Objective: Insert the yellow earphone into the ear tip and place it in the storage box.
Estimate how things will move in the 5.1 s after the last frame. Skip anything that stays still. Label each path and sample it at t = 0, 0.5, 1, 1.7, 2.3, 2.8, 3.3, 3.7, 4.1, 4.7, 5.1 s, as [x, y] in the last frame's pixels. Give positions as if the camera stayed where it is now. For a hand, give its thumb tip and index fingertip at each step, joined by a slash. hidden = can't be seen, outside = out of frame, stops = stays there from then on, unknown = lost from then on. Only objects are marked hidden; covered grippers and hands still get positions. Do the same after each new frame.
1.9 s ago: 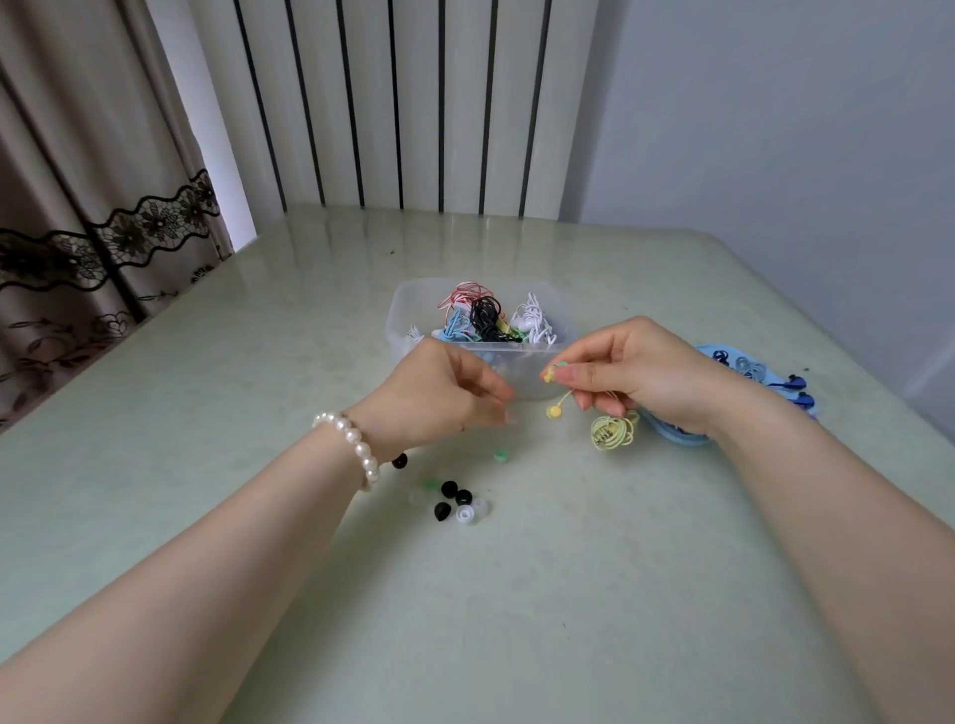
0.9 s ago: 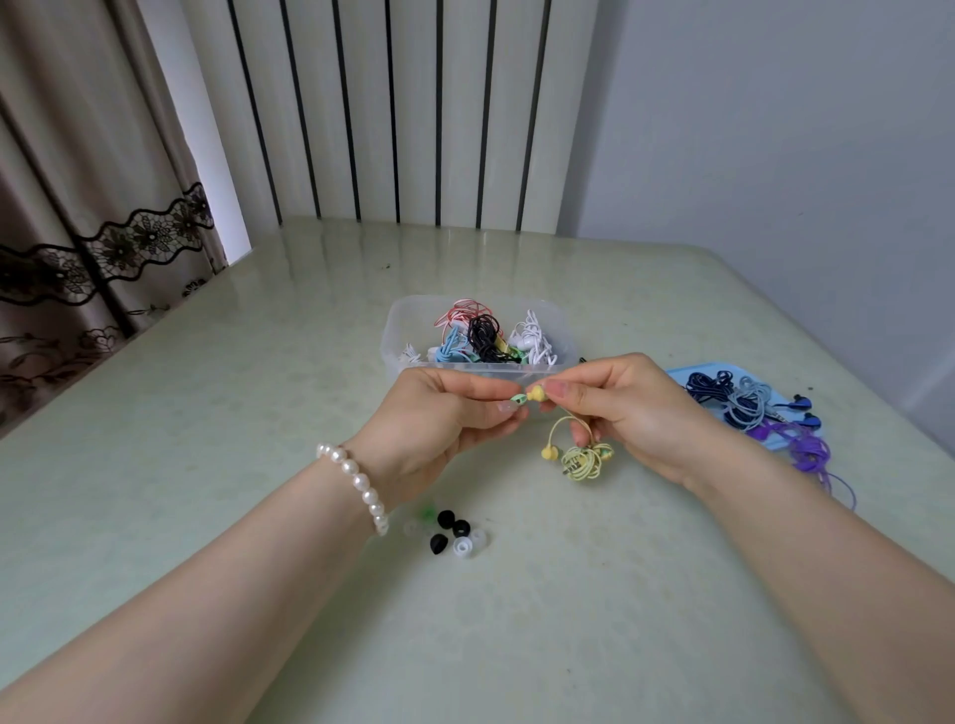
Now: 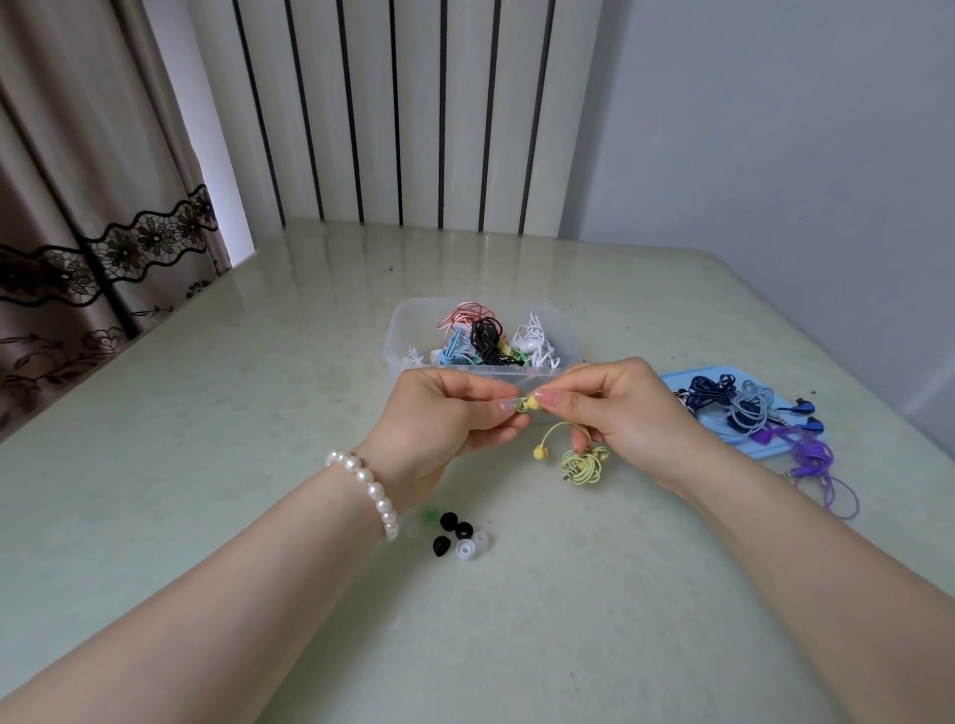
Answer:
yellow earphones: [580, 463] [580, 462] [570, 462] [561, 462] [560, 456] [555, 454] [560, 458] [549, 451] [558, 452] [546, 482] [549, 483]
green ear tip: [521, 405] [529, 407] [529, 405] [529, 387] [523, 380] [527, 372] [530, 376] [541, 353] [543, 377] [516, 398] [517, 404]
left hand: [512, 410]/[519, 403] [518, 410]/[527, 405] [517, 411]/[525, 404] [522, 404]/[531, 390] [513, 383]/[523, 373] [523, 379]/[534, 382] [528, 382]/[540, 392] [511, 397]/[524, 381] [522, 412]/[522, 411] [463, 463]/[447, 457] [437, 515]/[440, 504]
right hand: [529, 391]/[526, 393] [534, 395]/[532, 404] [534, 392]/[532, 400] [529, 385]/[520, 390] [534, 374]/[525, 372] [540, 370]/[518, 373] [532, 370]/[518, 378] [548, 351]/[527, 361] [535, 391]/[523, 354] [508, 426]/[495, 421] [503, 429]/[495, 423]

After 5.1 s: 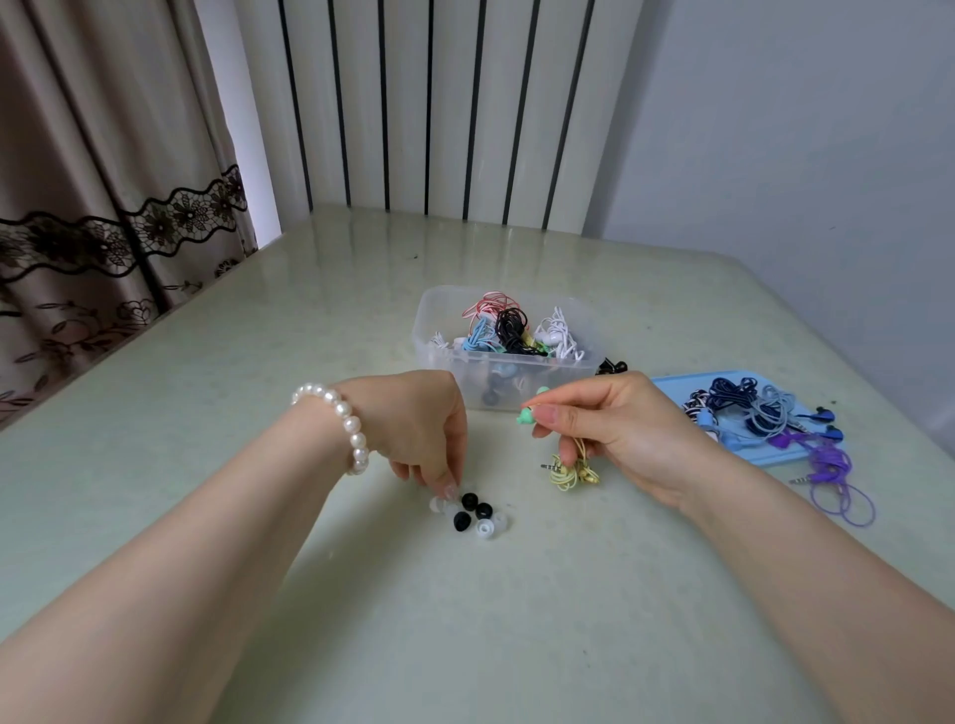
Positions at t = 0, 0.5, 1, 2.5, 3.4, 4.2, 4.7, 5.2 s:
yellow earphones: [570, 470] [570, 470] [572, 468] [591, 449] [586, 438] [588, 444] [581, 376] [593, 429]
green ear tip: [543, 391] [542, 391] [545, 390] [573, 365] [582, 354] [576, 359] [586, 340] [582, 342]
green ear tip: [452, 493] hidden hidden [538, 389] [547, 385] [550, 381] [556, 371] [560, 360]
left hand: [457, 495]/[461, 484] [464, 471]/[456, 463] [472, 443]/[472, 441] [527, 393]/[539, 390] [543, 397]/[545, 383] [547, 393]/[546, 378] [551, 392]/[554, 371] [548, 369]/[551, 357]
right hand: [527, 415]/[520, 409] [527, 416]/[522, 412] [528, 415]/[522, 411] [549, 383]/[548, 384] [547, 378]/[550, 378] [551, 377]/[551, 375] [572, 363]/[558, 370] [565, 353]/[564, 357]

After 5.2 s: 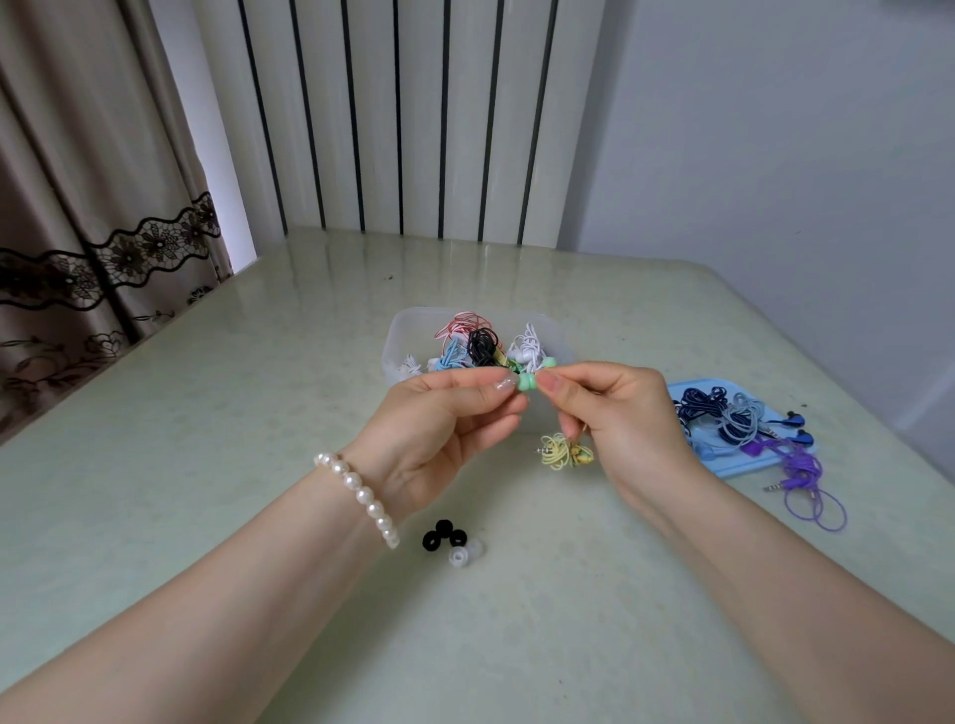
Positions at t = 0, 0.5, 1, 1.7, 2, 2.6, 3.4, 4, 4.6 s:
yellow earphones: [563, 449] [551, 456] [565, 449] [566, 452] [566, 454] [556, 439] [447, 322] [415, 364] [415, 364]
green ear tip: [548, 363] [548, 362] [548, 361] hidden hidden [534, 378] [437, 266] hidden hidden
green ear tip: [525, 382] [527, 378] [533, 378] [532, 382] [529, 384] [508, 386] [430, 297] hidden hidden
left hand: [516, 391]/[518, 378] [519, 391]/[531, 381] [527, 390]/[536, 381] [521, 392]/[526, 382] [523, 393]/[529, 390] [485, 373]/[495, 371] [442, 403]/[427, 425] [454, 435]/[440, 446] [510, 457]/[505, 463]
right hand: [532, 374]/[530, 378] [538, 377]/[521, 382] [535, 368]/[532, 378] [534, 371]/[533, 386] [531, 371]/[530, 386] [537, 409]/[527, 370] [447, 290]/[448, 269] [426, 285]/[443, 306] [642, 404]/[655, 393]

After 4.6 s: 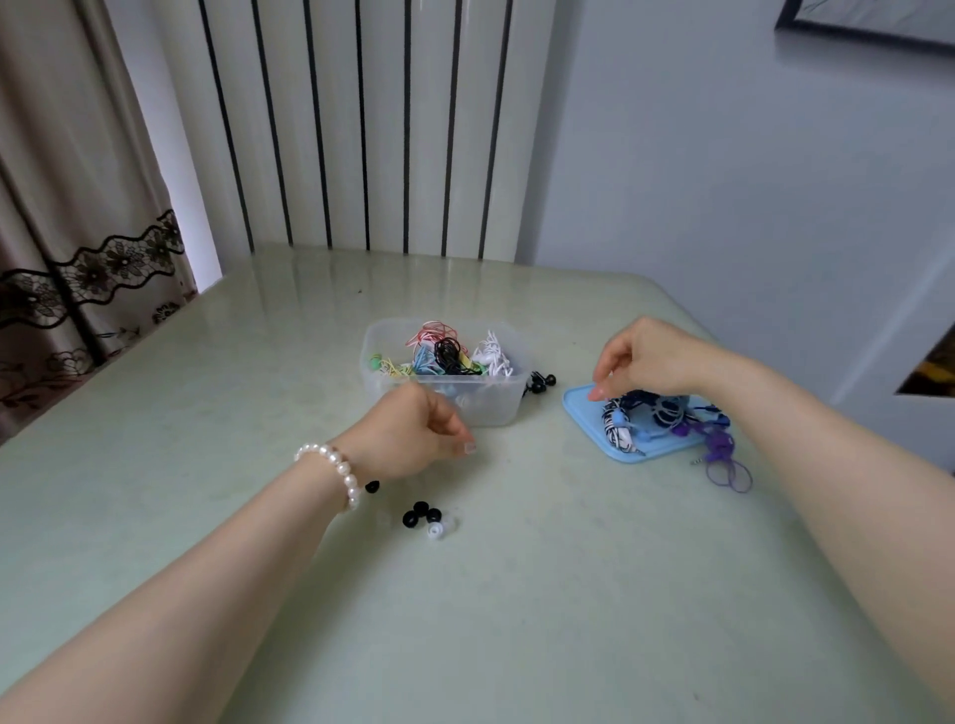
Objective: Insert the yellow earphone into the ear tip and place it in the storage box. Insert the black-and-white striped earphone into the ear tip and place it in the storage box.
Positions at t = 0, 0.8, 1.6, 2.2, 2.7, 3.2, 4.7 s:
black-and-white striped earphones: [618, 425] [559, 388] [519, 441] [540, 453] [506, 457] [519, 442] [533, 431]
white ear tip: [384, 517] [384, 517] [384, 517] [384, 517] [382, 523] [418, 492] [483, 403]
left hand: [476, 445]/[472, 449] [463, 411]/[466, 408] [471, 424]/[471, 423] [418, 463]/[423, 451] [379, 531]/[396, 512] [417, 492]/[419, 485] [476, 415]/[486, 401]
right hand: [587, 395]/[597, 385] [557, 375]/[544, 384] [470, 423]/[462, 408] [492, 440]/[472, 438] [470, 474]/[454, 460] [485, 470]/[479, 463] [496, 390]/[485, 381]

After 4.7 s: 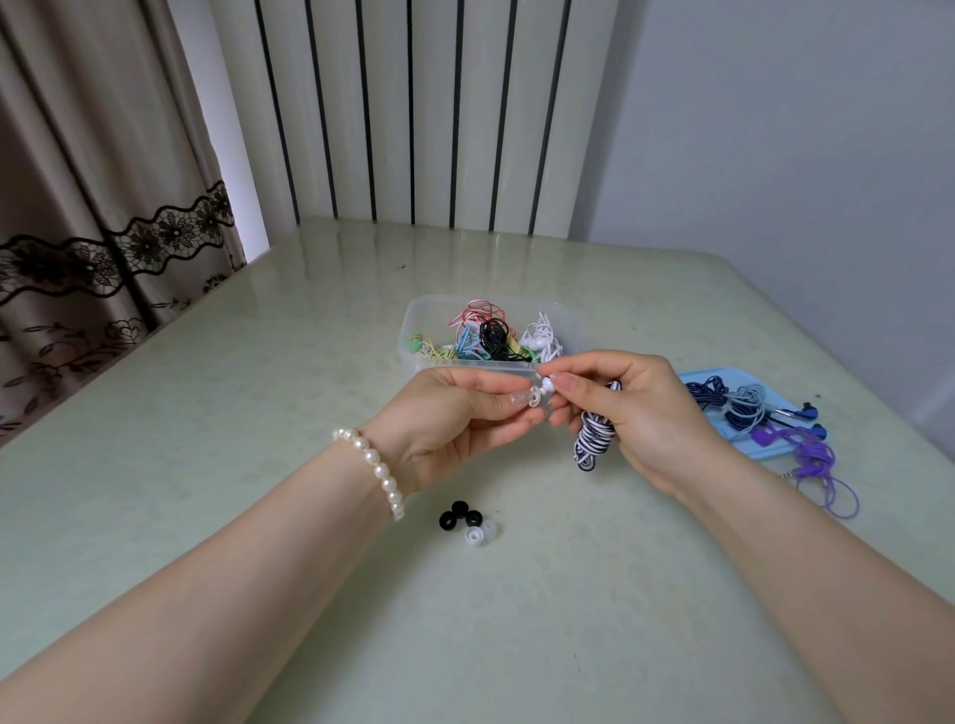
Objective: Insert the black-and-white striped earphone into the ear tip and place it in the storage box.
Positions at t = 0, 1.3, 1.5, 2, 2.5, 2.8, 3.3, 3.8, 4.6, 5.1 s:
black-and-white striped earphones: [594, 433] [583, 443] [581, 442] [580, 439] [587, 434] [586, 436] [597, 450] [594, 471] [603, 471] [608, 468]
white ear tip: [534, 396] [538, 395] [538, 393] [539, 388] [548, 381] [544, 373] [542, 400] [536, 426] [541, 431] [546, 433]
white ear tip: [475, 536] [475, 536] [475, 536] [475, 536] [475, 536] [475, 536] [475, 536] [475, 536] [470, 514] [522, 423]
left hand: [526, 409]/[538, 393] [535, 412]/[549, 391] [538, 412]/[551, 396] [543, 400]/[545, 383] [535, 392]/[545, 376] [544, 390]/[528, 383] [542, 407]/[516, 400] [510, 458]/[492, 442] [473, 503]/[470, 505] [514, 434]/[519, 419]
right hand: [551, 381]/[539, 371] [548, 388]/[541, 378] [547, 387]/[543, 379] [549, 382]/[539, 373] [556, 372]/[553, 361] [551, 370]/[545, 354] [544, 397]/[534, 370] [537, 420]/[529, 403] [543, 426]/[536, 408] [546, 404]/[540, 392]

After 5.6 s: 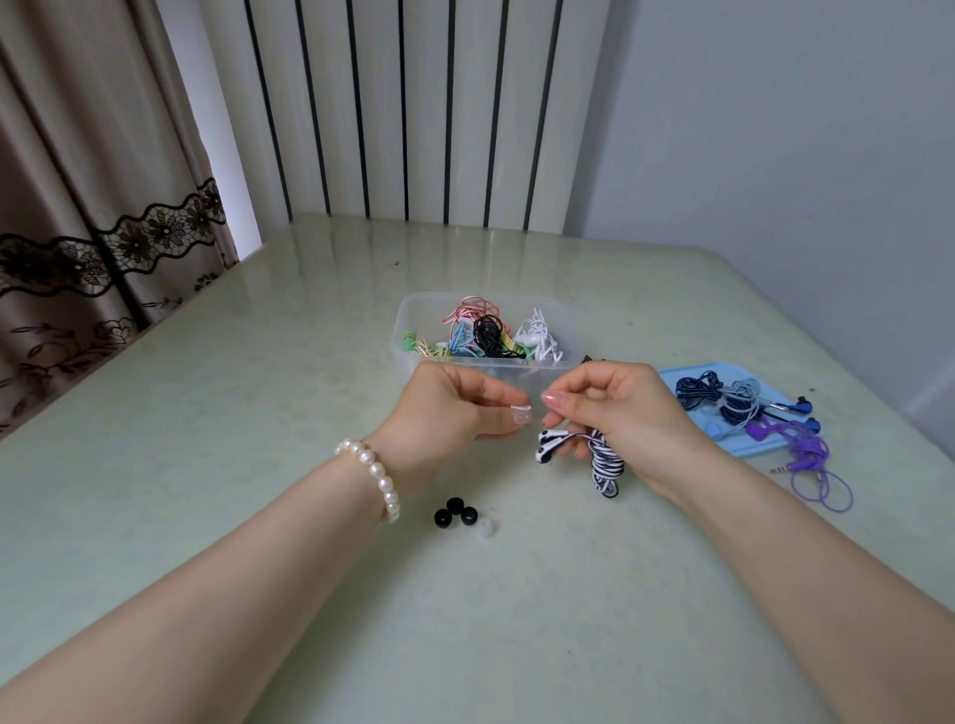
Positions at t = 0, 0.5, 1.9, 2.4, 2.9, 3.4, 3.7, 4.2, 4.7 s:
black-and-white striped earphones: [603, 460] [593, 453] [601, 454] [599, 454] [598, 459] [597, 460] [595, 461] [577, 461] [567, 457]
white ear tip: [522, 409] [534, 423] [523, 398] [530, 399] [529, 404] [537, 405] [537, 404] [532, 397] [537, 387]
left hand: [524, 424]/[526, 408] [536, 432]/[539, 419] [521, 406]/[527, 383] [521, 414]/[531, 396] [531, 418]/[538, 399] [528, 423]/[529, 398] [526, 420]/[529, 399] [530, 416]/[531, 398] [531, 405]/[538, 388]
right hand: [542, 396]/[546, 402] [545, 416]/[549, 390] [549, 389]/[546, 389] [552, 395]/[546, 385] [541, 399]/[537, 393] [545, 406]/[543, 401] [542, 406]/[538, 400] [538, 396]/[537, 394] [549, 389]/[539, 380]

